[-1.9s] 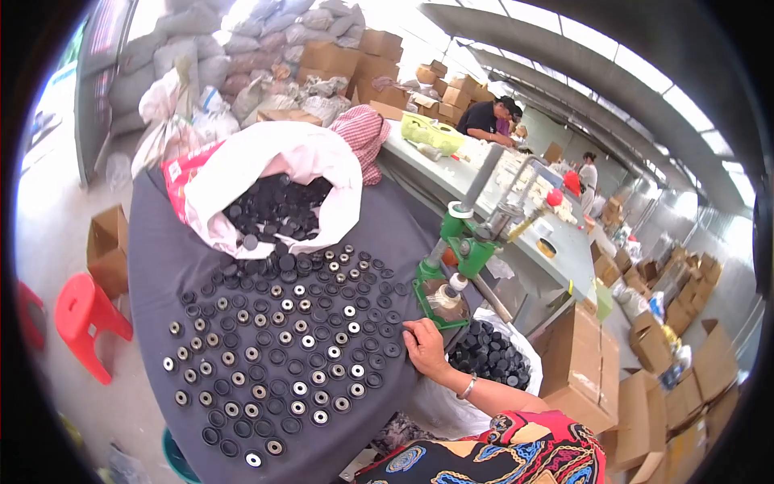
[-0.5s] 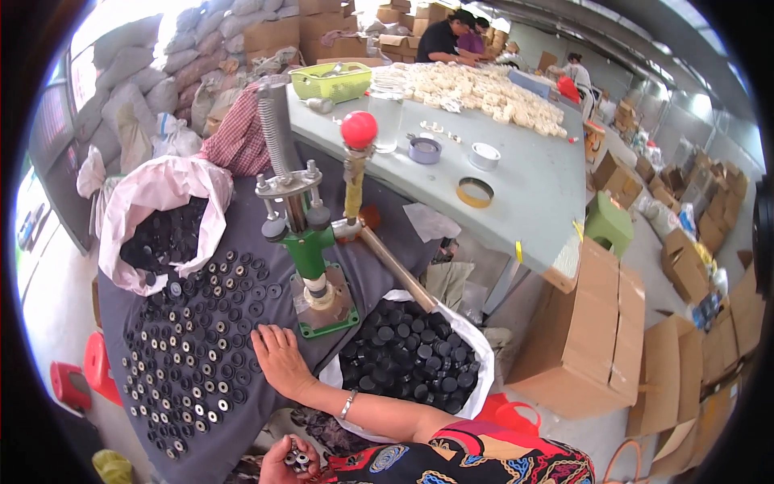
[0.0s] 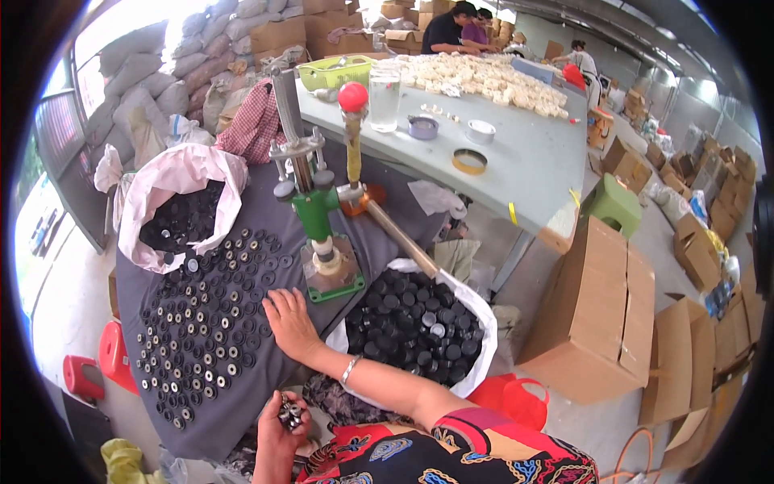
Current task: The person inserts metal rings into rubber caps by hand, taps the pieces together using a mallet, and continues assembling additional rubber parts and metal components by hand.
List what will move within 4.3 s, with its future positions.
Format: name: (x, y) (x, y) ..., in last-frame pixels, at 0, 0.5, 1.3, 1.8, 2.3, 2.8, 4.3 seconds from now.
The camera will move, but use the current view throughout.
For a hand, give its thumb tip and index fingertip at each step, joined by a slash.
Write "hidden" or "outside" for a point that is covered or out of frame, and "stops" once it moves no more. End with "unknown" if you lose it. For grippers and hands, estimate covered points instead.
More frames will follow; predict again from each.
handful of metal rings: (290, 415) (288, 429) (280, 432) (272, 430) stops
silver metal ring: hidden hidden (258, 413) (285, 331) (254, 342) stops
left hand: (272, 390)/(290, 398) (265, 403)/(283, 405) (258, 404)/(277, 409) (257, 416)/(267, 408) stops
right hand: (273, 319)/(268, 298) (273, 414)/(269, 407) (273, 416)/(264, 408) (295, 333)/(297, 326) (264, 341)/(260, 333) (261, 343)/(261, 338) (273, 327)/(271, 321)

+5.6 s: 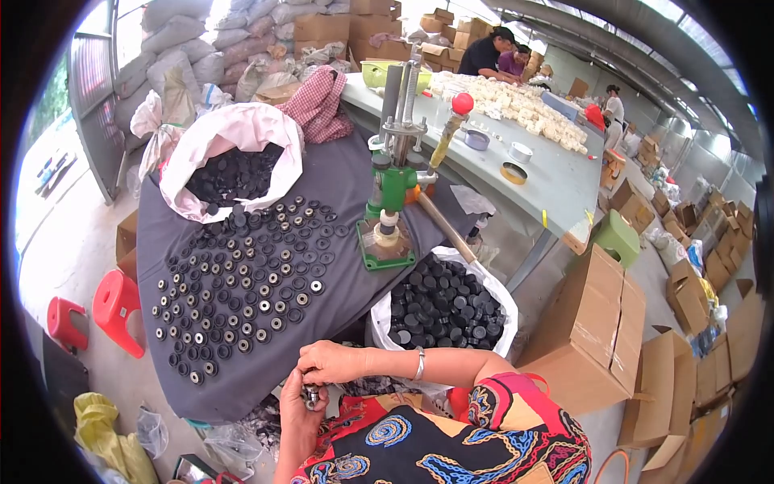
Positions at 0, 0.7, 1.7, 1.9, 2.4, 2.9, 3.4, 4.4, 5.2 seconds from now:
silver metal ring: hidden (350, 275) (313, 263) (312, 261) (317, 270) stops
silver metal ring: hidden hidden hidden hidden hidden (319, 275) (330, 253) (320, 258) (328, 255)
left hand: (291, 368)/(304, 372) (298, 377)/(307, 371) (296, 373)/(306, 370) (300, 372)/(310, 368) (299, 372)/(299, 359) (304, 382)/(308, 369) stops
right hand: (305, 381)/(306, 375) (350, 276)/(351, 271) (320, 267)/(319, 265) (320, 269)/(320, 267) (303, 381)/(300, 373) (322, 282)/(319, 275) (329, 256)/(329, 250) (323, 258)/(325, 254) (329, 256)/(328, 249)

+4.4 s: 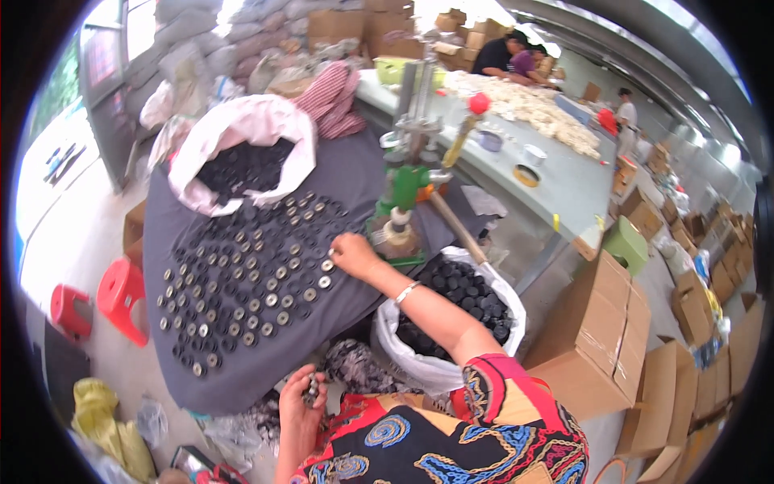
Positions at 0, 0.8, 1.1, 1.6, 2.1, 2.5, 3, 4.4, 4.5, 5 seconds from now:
handful of metal rings: (311, 390) (317, 390) (316, 387) (309, 378) (310, 382) (312, 385) (302, 384) (309, 384) (306, 383) (295, 386)
silver metal ring: hidden hidden hidden hidden hidden (304, 370) (321, 247) stops
silver metal ring: hidden hidden hidden hidden hidden hidden hidden (305, 369) (303, 322) (340, 231)
left hand: (304, 376)/(308, 366) (311, 376)/(315, 366) (311, 374)/(316, 365) (292, 363)/(309, 356) (290, 363)/(307, 355) (293, 364)/(308, 356) (285, 366)/(301, 359) (290, 366)/(306, 357) (288, 365)/(305, 356) (280, 369)/(294, 361)
right hand: (335, 252)/(337, 248) (342, 250)/(341, 243) (340, 253)/(341, 248) (344, 253)/(343, 247) (323, 381)/(309, 374) (327, 379)/(317, 370) (326, 248)/(322, 241) (314, 366)/(309, 357) (310, 321)/(304, 314) (341, 235)/(338, 229)

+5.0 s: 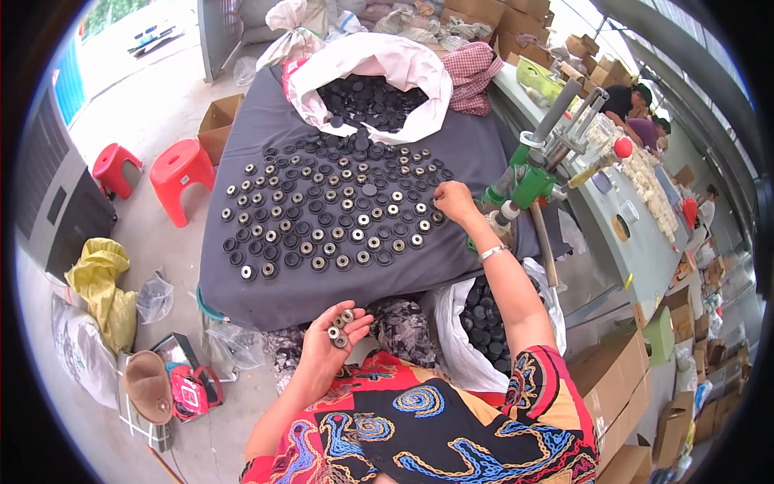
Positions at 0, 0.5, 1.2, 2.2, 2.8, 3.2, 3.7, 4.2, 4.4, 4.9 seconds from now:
silver metal ring: hidden hidden (352, 316) (445, 190) hidden hidden hidden hidden hidden (445, 201)
left hand: (333, 305)/(350, 302) (333, 303)/(355, 300) (337, 306)/(353, 306) (324, 306)/(345, 305) (360, 323)/(356, 307) (327, 293)/(348, 301) (334, 287)/(350, 297) (338, 302)/(357, 306) (320, 301)/(340, 305) (329, 300)/(349, 302)
right hand: (437, 203)/(436, 196) (438, 202)/(437, 196) (366, 321)/(362, 308) (444, 193)/(445, 189) (349, 328)/(344, 314) (346, 327)/(335, 320) (347, 333)/(336, 323) (352, 345)/(344, 335) (334, 344)/(332, 335) (341, 338)/(343, 335)

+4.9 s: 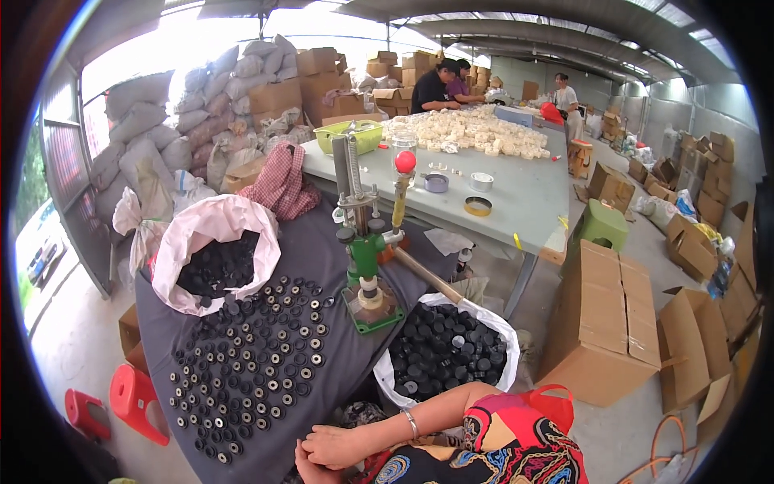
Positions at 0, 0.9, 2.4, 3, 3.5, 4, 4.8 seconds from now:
left hand: (299, 440)/(315, 432) (302, 435)/(315, 425) (309, 457)/(313, 447) outside/(289, 482) (294, 435)/(311, 427) (301, 440)/(313, 433) (315, 436)/(323, 439)
right hand: (325, 462)/(325, 459) (324, 455)/(327, 452) (310, 480)/(295, 478) outside (324, 451)/(317, 445) (334, 457)/(325, 447) (327, 439)/(320, 433)

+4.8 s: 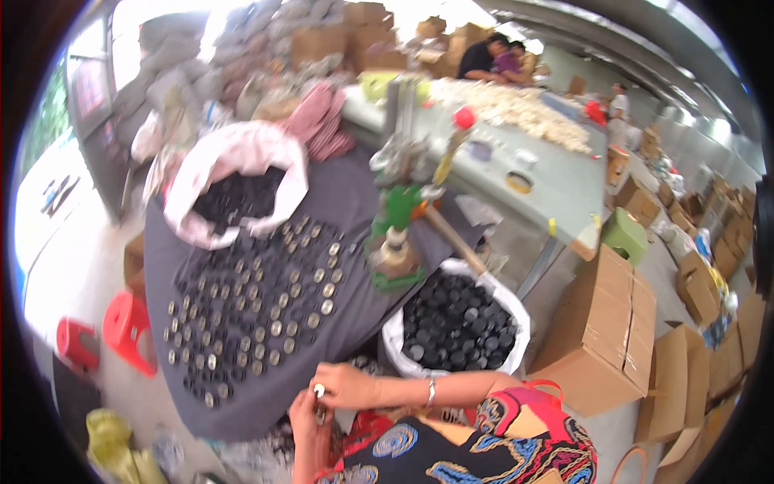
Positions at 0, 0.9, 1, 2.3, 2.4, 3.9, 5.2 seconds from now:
handful of metal rings: (321, 411) (307, 421) (307, 421) (313, 413) (313, 412) (302, 421) hidden
silver metal ring: (319, 390) (349, 243) (349, 244) (348, 252) stops
left hand: (309, 389)/(316, 393) (293, 402)/(297, 398) (293, 401)/(298, 397) (276, 389)/(297, 381) (277, 389)/(298, 380) (282, 395)/(294, 390) (253, 392)/(278, 381)
right hand: (321, 394)/(316, 387) (353, 243)/(348, 239) (354, 243)/(348, 240) (312, 409)/(304, 404) (312, 408)/(304, 403) (347, 233)/(346, 227) (302, 414)/(298, 409)

